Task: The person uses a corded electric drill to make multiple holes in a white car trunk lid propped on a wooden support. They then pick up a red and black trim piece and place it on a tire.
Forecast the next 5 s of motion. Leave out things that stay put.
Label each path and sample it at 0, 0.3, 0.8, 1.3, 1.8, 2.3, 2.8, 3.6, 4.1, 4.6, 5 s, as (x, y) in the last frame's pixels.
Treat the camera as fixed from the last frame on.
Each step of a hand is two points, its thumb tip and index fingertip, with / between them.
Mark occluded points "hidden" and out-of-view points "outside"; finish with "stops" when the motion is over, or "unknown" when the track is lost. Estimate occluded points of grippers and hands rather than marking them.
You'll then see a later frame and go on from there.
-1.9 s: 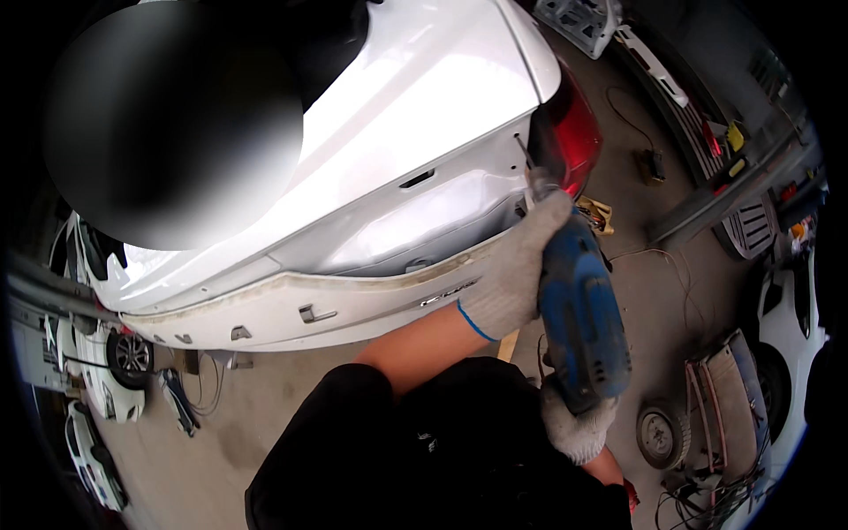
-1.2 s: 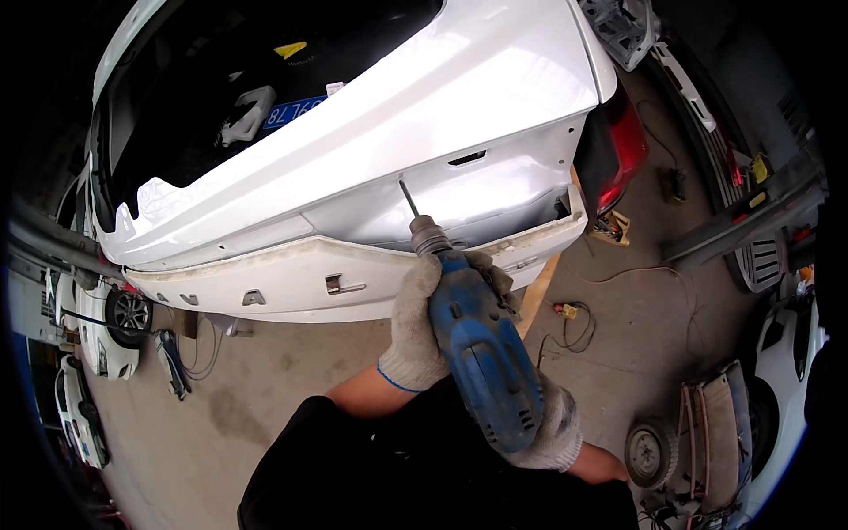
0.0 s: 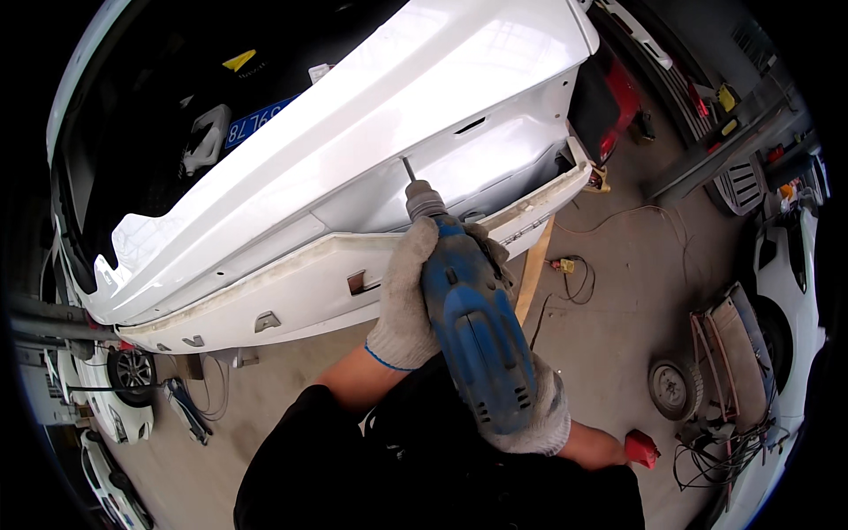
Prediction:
blue corded electric drill: (472, 318) (468, 309) (454, 321) (450, 314) (463, 314) (463, 312) (550, 323) (597, 249) (603, 247) (601, 244) (596, 253)
left hand: (412, 217)/(483, 235) (409, 210)/(480, 227) (403, 221)/(479, 240) (411, 209)/(475, 240) (424, 205)/(482, 241) (423, 197)/(478, 230) (543, 227)/(573, 252) (586, 158)/(608, 185) (590, 158)/(606, 183) (590, 158)/(603, 182) (584, 160)/(599, 189)
right hand: (475, 415)/(489, 350) (482, 394)/(514, 339) (457, 409)/(496, 352) (447, 407)/(489, 360) (457, 407)/(503, 352) (457, 408)/(497, 354) (529, 405)/(571, 360) (582, 328)/(618, 285) (583, 325)/(610, 288) (582, 321)/(606, 284) (577, 322)/(580, 308)

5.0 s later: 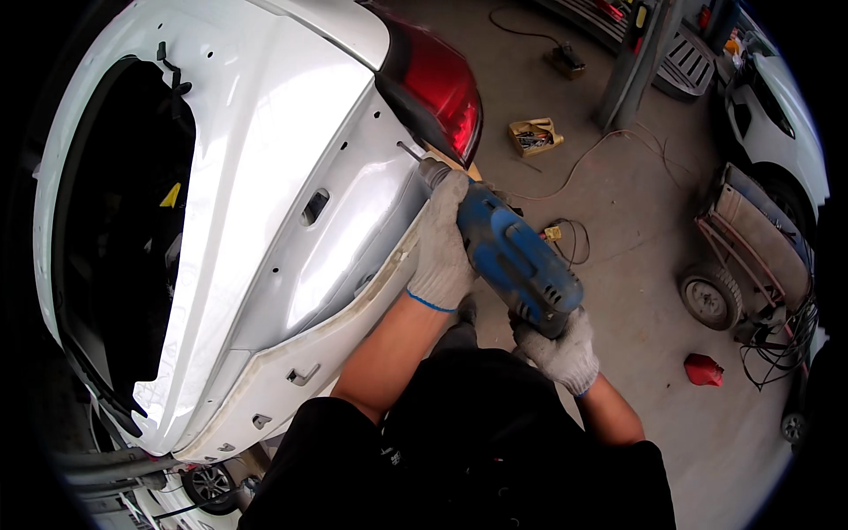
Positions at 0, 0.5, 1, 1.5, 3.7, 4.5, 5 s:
blue corded electric drill: (510, 254) (502, 245) (508, 250) (492, 251) outside outside outside
extension cord with yellow socket: (551, 233) (551, 233) (551, 233) (551, 233) (551, 233) (551, 233) (529, 374)
left hand: (444, 173)/(483, 187) (438, 164)/(480, 179) (443, 167)/(477, 179) (435, 168)/(470, 181) (241, 507)/(262, 506) outside outside
right hand: (525, 326)/(524, 310) (518, 330)/(532, 283) (518, 331)/(530, 282) (502, 328)/(520, 279) (379, 503)/(381, 485) unknown

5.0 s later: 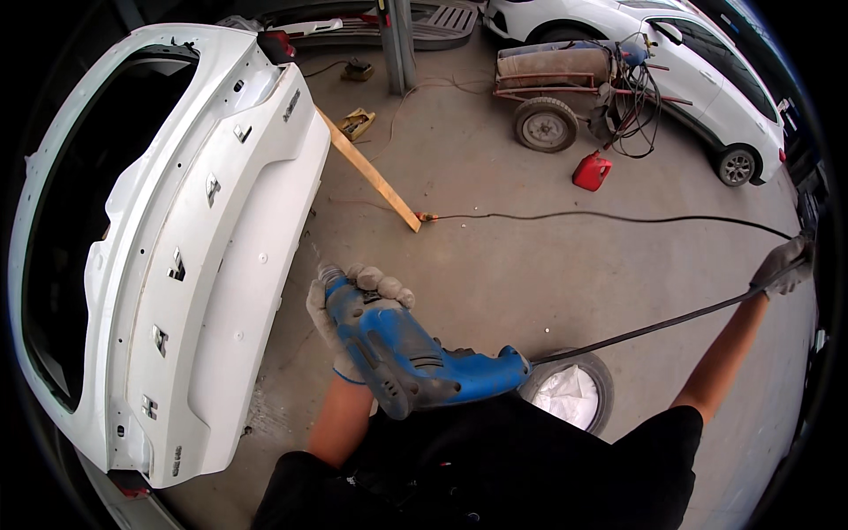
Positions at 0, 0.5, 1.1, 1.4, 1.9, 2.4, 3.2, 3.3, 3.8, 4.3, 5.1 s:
blue corded electric drill: (400, 354) (394, 372) (235, 507) (225, 503) (214, 491) (191, 481) (180, 467) (181, 464) (186, 462) (182, 463) (177, 456)
extension cord with yellow socket: (425, 216) (451, 248) (470, 272) (477, 281) stops
left hand: (311, 285)/(349, 276) (301, 315)/(345, 303) (193, 491)/(204, 470) (175, 492)/(183, 483) (162, 471)/(178, 462) (145, 464)/(160, 453) (134, 451)/(146, 441) (135, 449)/(147, 440) (137, 445)/(150, 438) (133, 445)/(145, 441) (132, 439)/(146, 432)

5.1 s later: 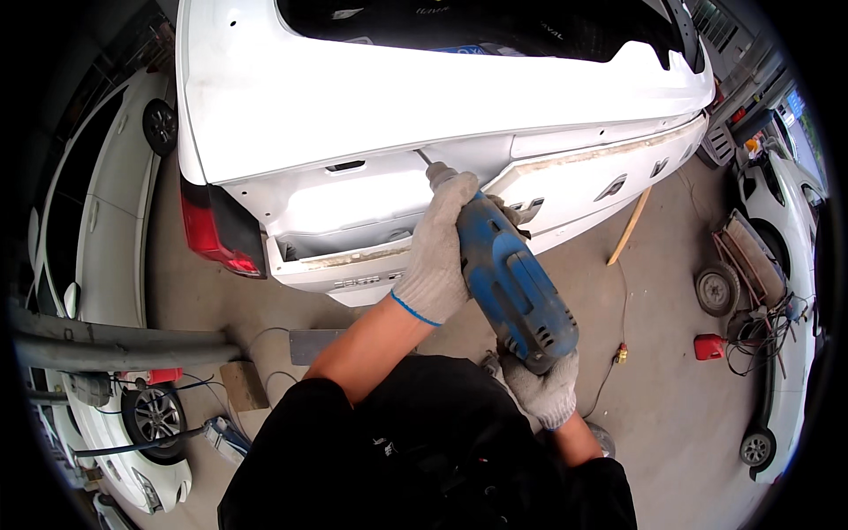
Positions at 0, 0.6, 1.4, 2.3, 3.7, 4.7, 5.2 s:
blue corded electric drill: (510, 278) (514, 277) (462, 354) (366, 307) (339, 299) (357, 302) (345, 293)
left hand: (460, 180)/(494, 203) (461, 175)/(493, 201) (422, 253)/(457, 276) (300, 211)/(351, 226) (295, 201)/(337, 223) (306, 206)/(344, 226) (297, 197)/(339, 219)
right hand: (504, 352)/(515, 322) (508, 352)/(508, 331) (455, 419)/(470, 388) (387, 380)/(408, 328) (349, 382)/(369, 337) (367, 374)/(384, 332) (355, 369)/(374, 325)

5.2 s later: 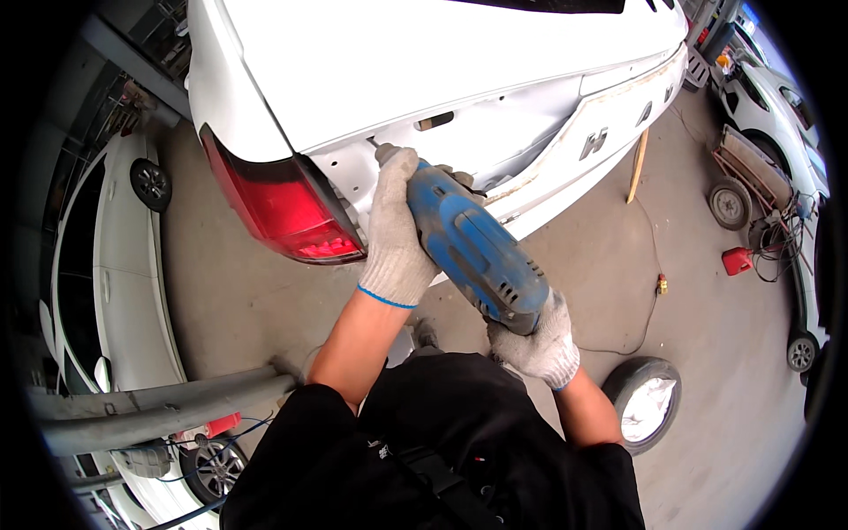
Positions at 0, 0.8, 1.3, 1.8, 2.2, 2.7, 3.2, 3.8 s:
blue corded electric drill: (472, 242) (498, 276) (470, 298) (455, 271) (468, 267) (472, 270) (466, 269) (458, 262)
left hand: (404, 152)/(447, 171) (420, 184)/(466, 201) (393, 214)/(436, 222) (376, 190)/(421, 194) (374, 183)/(431, 189) (388, 187)/(427, 195) (374, 180)/(426, 188) (366, 176)/(418, 183)
right hand: (491, 324)/(499, 273) (502, 353)/(515, 304) (492, 373)/(505, 321) (483, 352)/(493, 298) (498, 349)/(507, 295) (492, 346)/(489, 312) (495, 352)/(502, 296) (496, 349)/(499, 288)

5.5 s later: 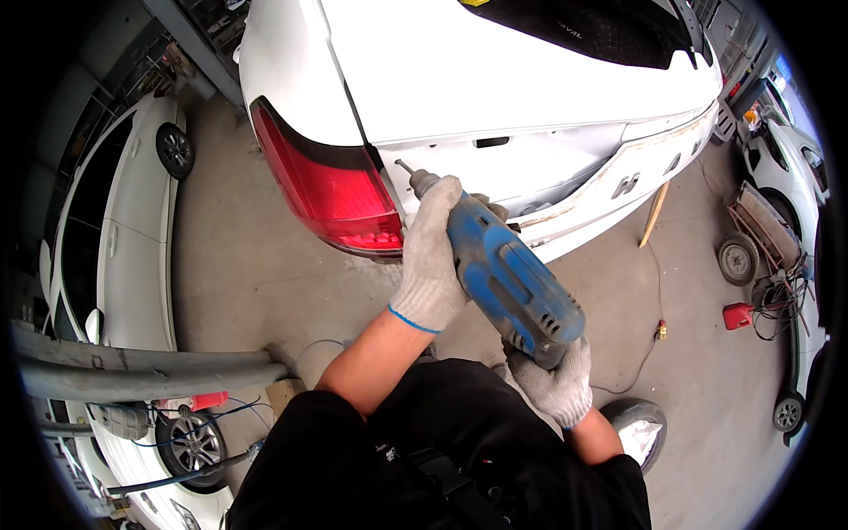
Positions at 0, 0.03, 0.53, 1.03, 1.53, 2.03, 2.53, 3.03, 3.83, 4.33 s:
blue corded electric drill: (509, 274) (507, 273) (501, 282) (499, 285) (503, 289) (503, 281) (519, 323) (497, 315) (471, 308) (476, 305)
left hand: (446, 181)/(473, 197) (446, 180)/(474, 197) (446, 189)/(475, 208) (446, 182)/(469, 198) (450, 193)/(474, 208) (449, 188)/(466, 200) (476, 233)/(502, 249) (450, 232)/(484, 249) (432, 224)/(469, 243) (438, 223)/(471, 243)
right hand: (512, 356)/(528, 312) (512, 356)/(528, 313) (501, 356)/(500, 338) (502, 362)/(514, 322) (500, 360)/(504, 339) (507, 355)/(505, 341) (507, 387)/(520, 349) (503, 388)/(521, 339) (480, 388)/(497, 345) (482, 384)/(505, 333)

